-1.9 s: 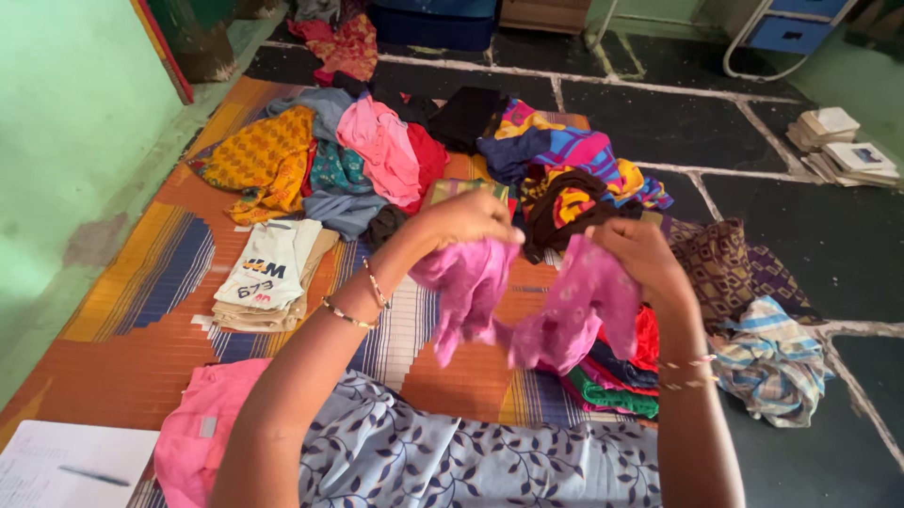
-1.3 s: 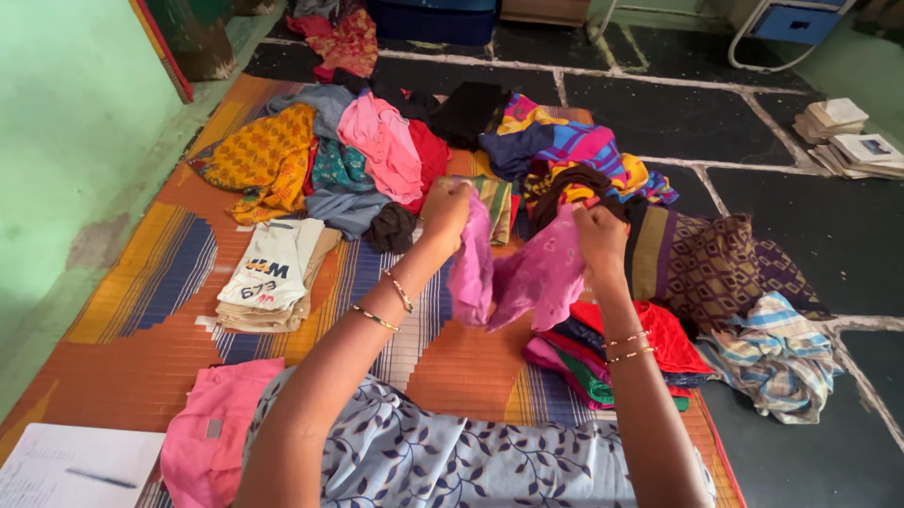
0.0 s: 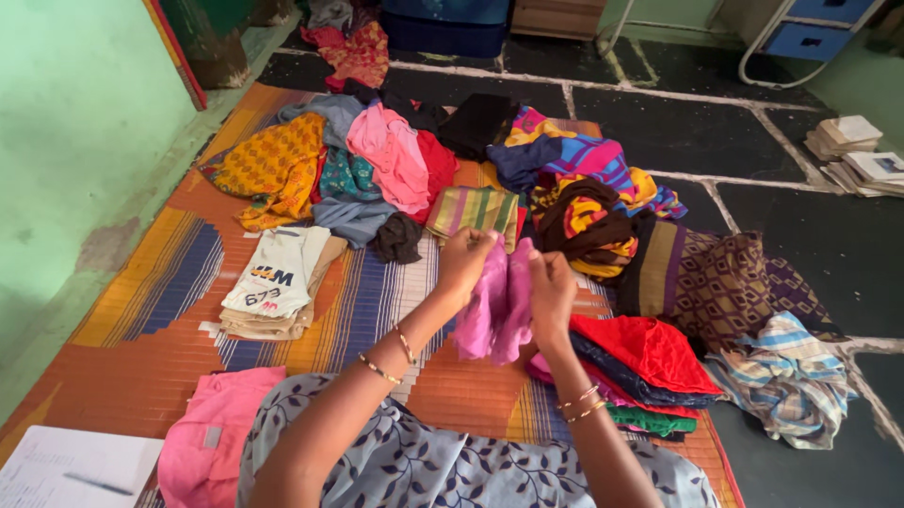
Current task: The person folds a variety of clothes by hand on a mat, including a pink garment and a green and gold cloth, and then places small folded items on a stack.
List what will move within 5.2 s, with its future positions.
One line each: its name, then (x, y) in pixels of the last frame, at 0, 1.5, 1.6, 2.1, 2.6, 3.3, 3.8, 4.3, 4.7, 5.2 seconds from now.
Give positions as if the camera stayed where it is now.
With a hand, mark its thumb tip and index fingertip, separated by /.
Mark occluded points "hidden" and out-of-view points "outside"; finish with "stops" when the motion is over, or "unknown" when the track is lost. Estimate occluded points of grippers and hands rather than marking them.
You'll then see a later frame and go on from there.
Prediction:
pink patterned blouse: (497, 303) (489, 348) (489, 350) (495, 355) (497, 360) (517, 322) (503, 314) (506, 324) (509, 320) (511, 313)
left hand: (494, 234)/(489, 245) (502, 288)/(507, 287) (504, 291)/(507, 289) (509, 283)/(504, 283) (514, 286)/(507, 283) (521, 263)/(517, 263) (513, 247)/(511, 247) (510, 258)/(508, 259) (506, 251)/(502, 252) (491, 229)/(488, 231)
right hand: (535, 253)/(533, 269) (534, 291)/(527, 289) (534, 290)/(529, 289) (530, 297)/(527, 295) (529, 299)/(527, 295) (634, 333)/(612, 340) (531, 365)/(530, 359) (576, 335)/(579, 336) (610, 337)/(587, 336) (538, 406)/(596, 350)

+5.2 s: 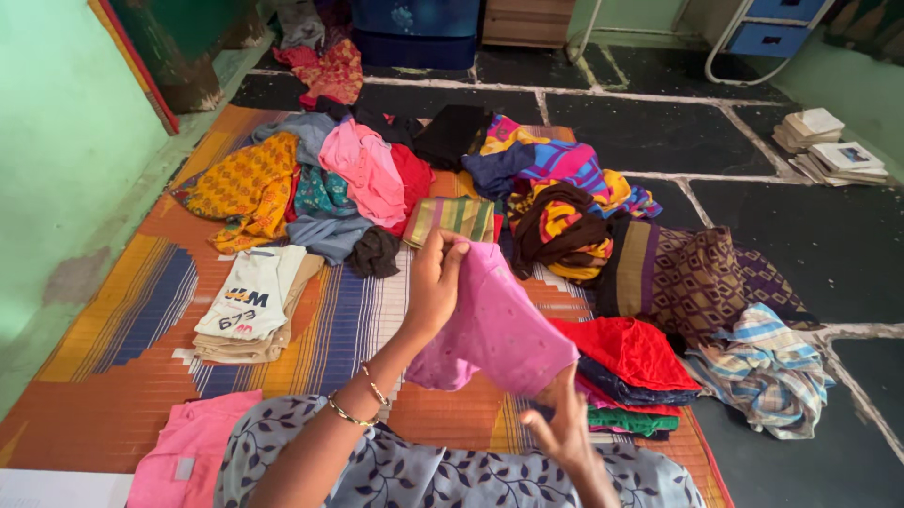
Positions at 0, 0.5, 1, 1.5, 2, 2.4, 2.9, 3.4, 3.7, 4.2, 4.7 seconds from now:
pink patterned blouse: (490, 325) (469, 329) (476, 332) (475, 333) (489, 327) (496, 331) (517, 327) (494, 281) (454, 376) (458, 376) (452, 394)
left hand: (463, 243)/(461, 245) (433, 235)/(438, 241) (443, 243)/(451, 248) (459, 248)/(462, 253) (459, 245)/(458, 247) (448, 263)/(448, 266) (483, 265)/(476, 270) (441, 265)/(444, 272) (404, 403)/(405, 404) (416, 443)/(422, 421) (433, 362)/(432, 370)
right hand: (524, 417)/(580, 355) (536, 410)/(511, 412) (539, 323)/(514, 313) (550, 342)/(534, 332) (513, 374)/(525, 340) (582, 317)/(579, 307) (584, 290)/(591, 293) (528, 316)/(531, 306) (451, 445)/(451, 432) (456, 387)/(455, 378) (490, 339)/(486, 333)

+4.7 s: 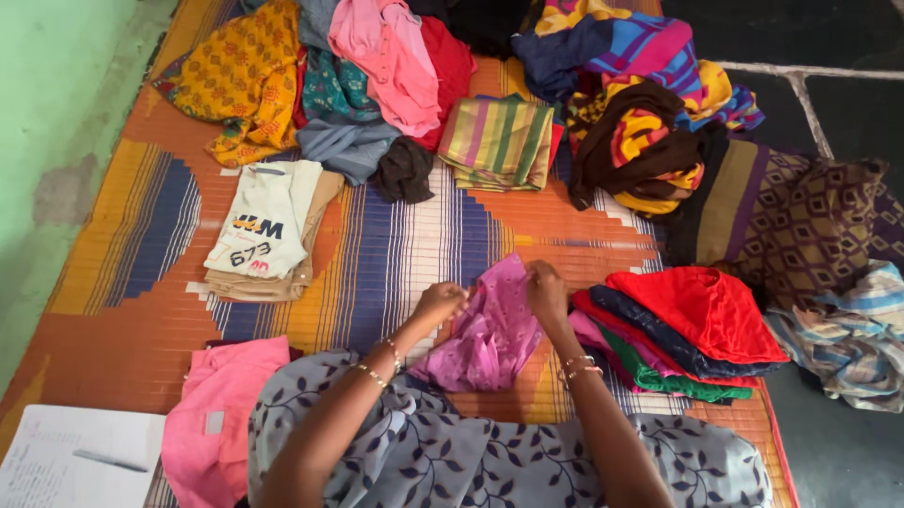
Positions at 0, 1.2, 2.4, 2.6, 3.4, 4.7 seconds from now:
pink patterned blouse: (487, 332) (485, 321) (494, 312) (491, 314) (492, 312) (734, 293)
left hand: (467, 296)/(466, 303) (477, 274)/(480, 282) (444, 369)/(450, 359) (430, 369)/(440, 361) (430, 338)/(429, 334) (437, 287)/(440, 283)
right hand: (534, 274)/(530, 268) (516, 284)/(514, 273) (494, 359)/(491, 350) (531, 337)/(530, 333) (470, 365)/(462, 346) (684, 303)/(679, 285)

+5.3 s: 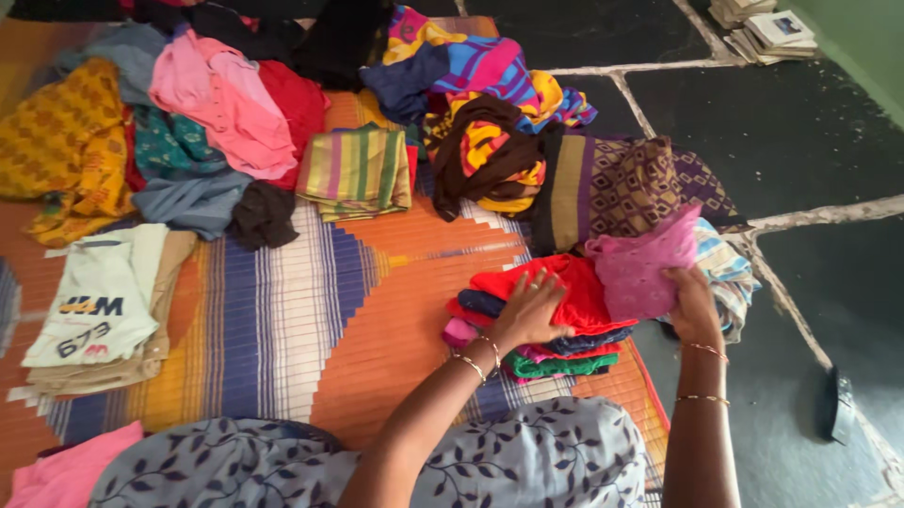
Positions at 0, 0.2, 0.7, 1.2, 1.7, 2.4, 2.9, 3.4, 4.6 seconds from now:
pink patterned blouse: (646, 265) (662, 263) (572, 298) (653, 256) (568, 295) (555, 301) (577, 300) (574, 295) (568, 295)
left hand: (574, 333)/(566, 282) (560, 386)/(570, 333) (554, 381)/(551, 344) (554, 382)/(567, 327) (551, 375)/(549, 333) (544, 389)/(555, 345) (534, 287)/(536, 275) (516, 267)/(516, 258) (545, 329)/(539, 294)
right hand: (667, 269)/(664, 253) (682, 267)/(680, 246) (531, 347)/(524, 324) (691, 252)/(679, 241) (525, 354)/(511, 331) (562, 300)/(556, 283) (530, 334)/(563, 294) (524, 331)/(568, 290) (547, 298)/(549, 298)

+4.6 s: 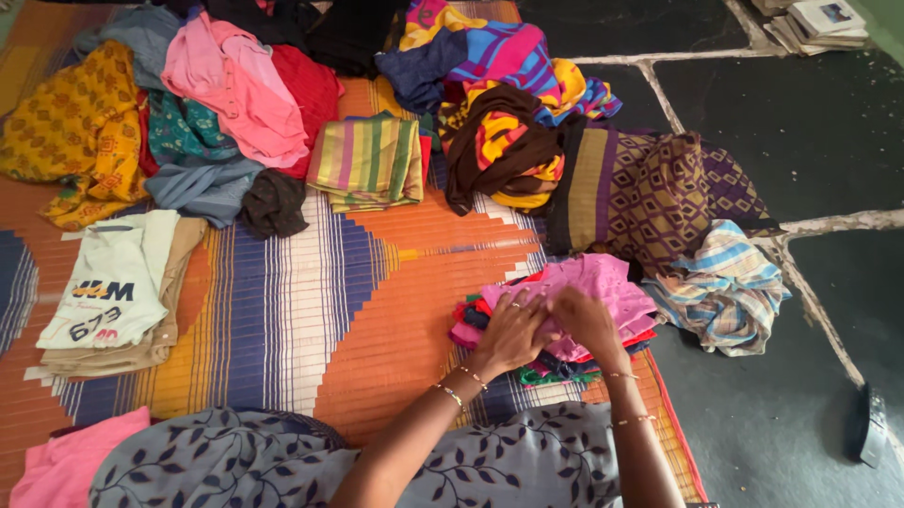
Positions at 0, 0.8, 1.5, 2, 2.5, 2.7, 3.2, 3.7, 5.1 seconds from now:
pink patterned blouse: (582, 299) (574, 298) (586, 293) (582, 292) (713, 235) (601, 276) (568, 298) (580, 309) (580, 309)
folded red blouse: (633, 339) (633, 339) (548, 323) (532, 310) (648, 262) (544, 268) (499, 318) (517, 333) (517, 333)
green and gold striped cloth: (366, 162) (366, 162) (366, 162) (366, 162) (366, 162) (366, 162) (366, 162) (366, 162) (337, 249)
left hand: (557, 332)/(553, 296) (559, 360)/(549, 304) (521, 336)/(527, 318) (507, 318)/(511, 308) (519, 344)/(538, 322) (525, 344)/(539, 323) (473, 336)/(482, 325) (340, 279)/(343, 268) (288, 257)/(287, 249)
right hand: (560, 300)/(562, 300) (563, 333)/(579, 325) (567, 313)/(568, 302) (542, 323)/(548, 306) (682, 262)/(694, 287) (584, 308)/(587, 310) (517, 344)/(523, 313) (450, 311)/(449, 288) (359, 290)/(356, 301)

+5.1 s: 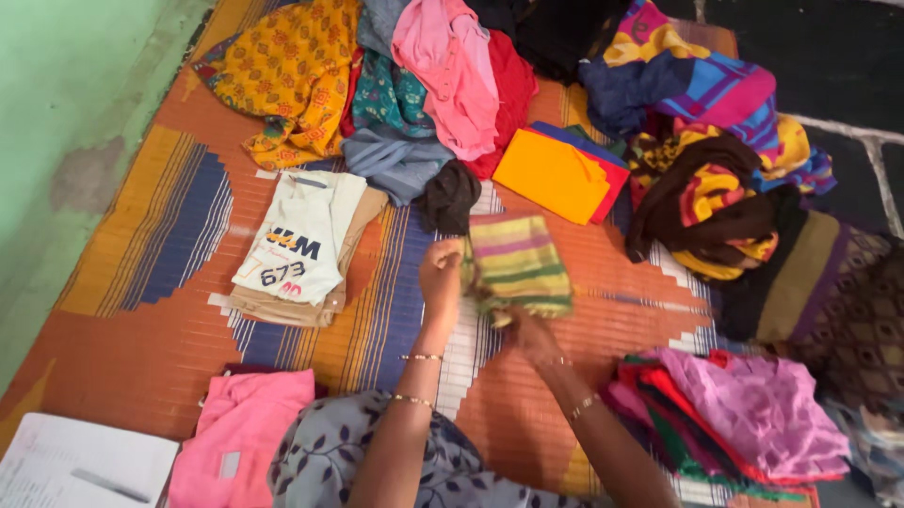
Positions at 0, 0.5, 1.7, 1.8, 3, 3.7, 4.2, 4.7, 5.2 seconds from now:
green and gold striped cloth: (516, 265) (499, 302) (564, 300) stops
left hand: (461, 256)/(461, 247) (442, 301)/(439, 303) (458, 313)/(453, 323) (473, 315)/(470, 326) (472, 327)/(475, 332) (492, 335)/(484, 339) (471, 320)/(464, 331) (480, 338)/(472, 341) (492, 337)/(475, 340)
right hand: (507, 304)/(500, 312) (490, 331)/(489, 324) (641, 316)/(665, 314) (608, 316)/(616, 306) (541, 328)/(561, 311) stops

